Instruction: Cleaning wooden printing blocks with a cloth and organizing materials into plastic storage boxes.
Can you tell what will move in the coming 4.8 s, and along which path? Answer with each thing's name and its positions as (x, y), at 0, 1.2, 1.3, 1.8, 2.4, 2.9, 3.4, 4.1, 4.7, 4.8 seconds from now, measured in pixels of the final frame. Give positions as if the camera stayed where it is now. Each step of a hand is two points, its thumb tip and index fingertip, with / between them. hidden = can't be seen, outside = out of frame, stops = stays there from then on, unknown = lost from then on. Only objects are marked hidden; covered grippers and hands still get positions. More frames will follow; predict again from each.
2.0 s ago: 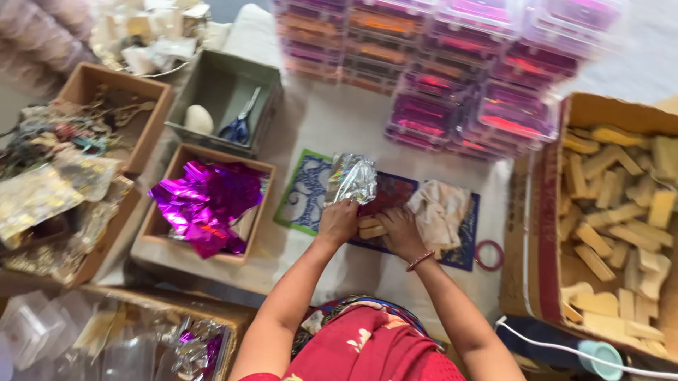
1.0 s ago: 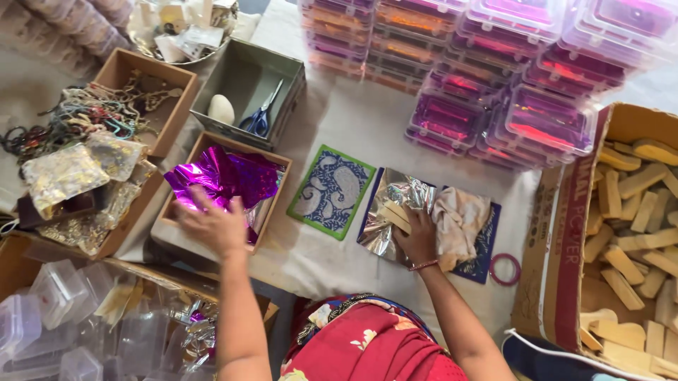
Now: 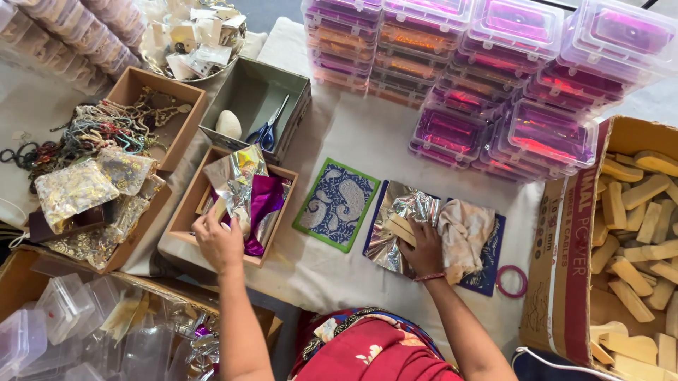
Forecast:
silver and magenta foil wrapping sheet: (403, 220) (417, 223) (415, 225) (411, 214) (410, 218) (417, 219) stops
small stack of wooden blocks: (400, 229) (424, 237) (423, 239) (414, 237) (411, 234) (422, 240) stops
stained white cloth: (465, 235) (465, 235) (473, 232) (471, 232) (478, 238) (489, 235) stops
left hand: (232, 216)/(214, 206) (408, 242)/(426, 220) (407, 243)/(423, 222) (399, 242)/(414, 224) (399, 244)/(411, 223) (409, 255)/(416, 228) (414, 258)/(421, 232) (413, 254)/(406, 246) (413, 249)/(410, 238) (412, 248)/(411, 235)
right hand: (401, 240)/(409, 216) (412, 249)/(436, 222) (429, 252)/(454, 228) (429, 251)/(442, 233) (412, 263)/(433, 238) (445, 249)/(445, 247) (414, 274)/(441, 238) (433, 257)/(439, 255) (431, 253)/(441, 252) (431, 252)/(441, 252)

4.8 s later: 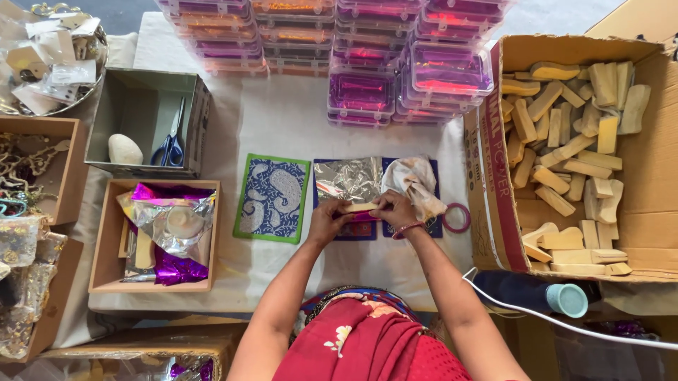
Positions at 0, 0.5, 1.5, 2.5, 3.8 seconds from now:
left hand: (352, 217)/(347, 205) (348, 210)/(345, 205) (352, 201)/(349, 198) (357, 193)/(349, 194) (353, 202)/(348, 197)
right hand: (372, 214)/(380, 211) (372, 204)/(375, 204) (359, 223)/(359, 208) (360, 207)/(353, 196) (360, 184)/(361, 180)

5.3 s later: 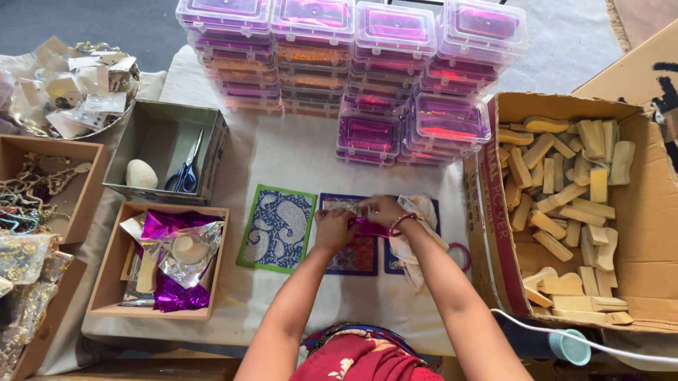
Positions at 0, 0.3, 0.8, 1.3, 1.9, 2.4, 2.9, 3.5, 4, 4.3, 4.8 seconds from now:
silver and magenta foil wrapping sheet: (360, 220) (362, 222) (366, 225) (359, 227) (354, 230) (357, 230) (348, 230) (345, 227) (348, 229) (349, 230) (341, 229)
left hand: (359, 224)/(354, 217) (357, 222)/(354, 217) (357, 220)/(357, 209) (353, 222)/(349, 218) (350, 224)/(349, 219) (351, 223)/(350, 218) (345, 223)/(344, 218) (299, 242)/(305, 239) (136, 357)/(129, 348) outside outside
right hand: (367, 218)/(358, 207) (363, 212)/(368, 203) (367, 223)/(365, 214) (367, 223)/(369, 217) (360, 245)/(356, 211) (365, 248)/(358, 212) (363, 244)/(359, 223) (362, 238)/(360, 220) (363, 240)/(363, 222) (367, 242)/(364, 224) (359, 239)/(355, 224)

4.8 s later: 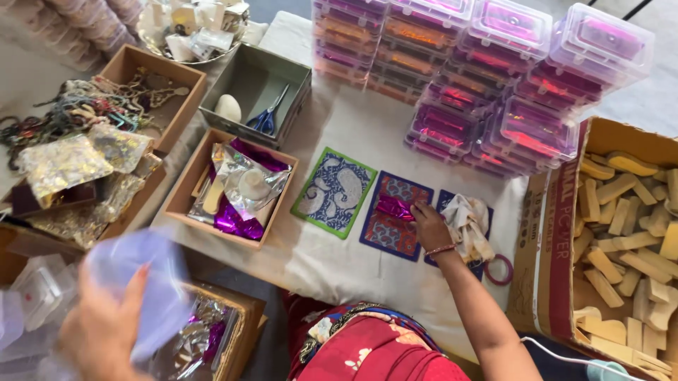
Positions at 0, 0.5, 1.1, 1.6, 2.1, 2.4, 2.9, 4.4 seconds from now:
silver and magenta foil wrapping sheet: (396, 208) (447, 206) (426, 222) (420, 228) (424, 230) (428, 228) (461, 153) (407, 223)
clear plastic box with hinged lid: (140, 291) (375, 205) (386, 202) (395, 211) (394, 211) (396, 217) (400, 212) (400, 224)
left hand: (145, 270)/(92, 262) (386, 214)/(395, 187) (389, 252)/(374, 223) (385, 203)/(370, 181) (376, 231)/(377, 193) (385, 240)/(384, 202) (387, 240)/(379, 190) (398, 218)/(398, 213)
right hand: (412, 222)/(412, 207) (450, 222)/(461, 209) (435, 232)/(431, 227) (430, 238)/(427, 235) (435, 240)/(429, 236) (438, 237)/(432, 233) (466, 165)/(461, 162) (415, 222)/(415, 218)

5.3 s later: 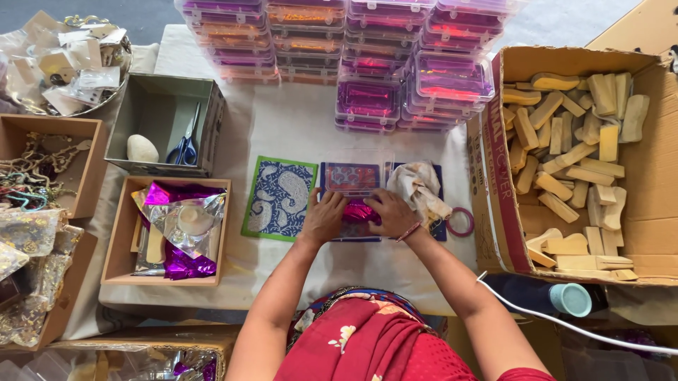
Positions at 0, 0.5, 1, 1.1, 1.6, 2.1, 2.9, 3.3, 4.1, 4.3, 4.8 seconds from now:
silver and magenta foil wrapping sheet: (357, 211) (357, 206) (359, 205) (359, 204) (358, 202) (359, 204) (357, 205) (359, 208) (350, 183) (364, 139) (370, 88)
clear plastic box with hinged lid: (352, 212) (352, 211) (357, 209) (357, 209) (355, 209) (355, 210) (354, 213) (355, 215) (350, 193) (363, 150) (369, 94)
left hand: (338, 212)/(345, 201) (336, 211)/(342, 197) (338, 213)/(337, 200) (338, 214)/(337, 198) (338, 209)/(334, 203) (337, 214)/(338, 202) (337, 214)/(333, 200) (337, 219)/(335, 201) (325, 218)/(327, 196) (336, 192)/(326, 168) (337, 206)/(334, 191)
right hand: (370, 222)/(367, 199) (370, 216)/(371, 196) (373, 212)/(382, 197) (373, 210)/(380, 196) (367, 207)/(385, 196) (362, 207)/(382, 195) (374, 201)/(382, 197) (378, 204)/(396, 170) (376, 213)/(371, 205) (391, 171)/(386, 165) (389, 121)/(385, 109)

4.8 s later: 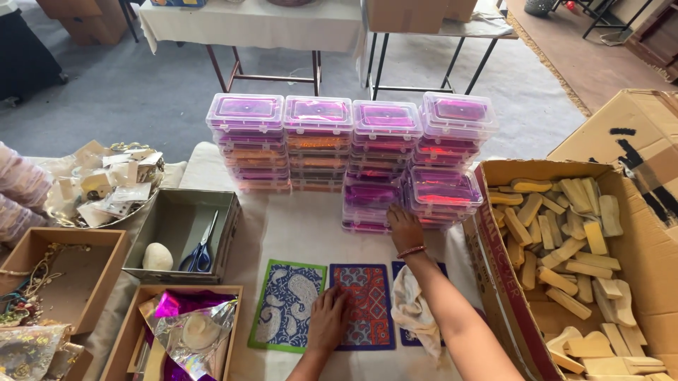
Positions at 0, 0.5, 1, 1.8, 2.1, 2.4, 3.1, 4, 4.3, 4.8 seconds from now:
stained white cloth: (415, 309) (415, 309) (415, 309) (415, 309) (415, 309) (415, 309) (415, 309) (415, 309) (423, 296) (396, 308)
pale wooden block: hidden hidden hidden hidden hidden hidden hidden (347, 320) (337, 316) (375, 327)
left hand: (348, 307)/(344, 291) (343, 310)/(340, 295) (337, 303)/(333, 287) (340, 302)/(335, 285) (341, 302)/(335, 286) (342, 302)/(337, 287) (343, 309)/(339, 294) (350, 303)/(342, 305) (322, 298)/(337, 296) (374, 308)/(378, 300)
right hand: (392, 222)/(388, 211) (478, 195)/(485, 183) (549, 274)/(563, 271) (547, 284)/(571, 281) (531, 285)/(548, 265) (568, 248)/(560, 250) (551, 288)/(562, 295) (358, 313)/(363, 297) (419, 300)/(414, 281) (393, 267)/(396, 271)

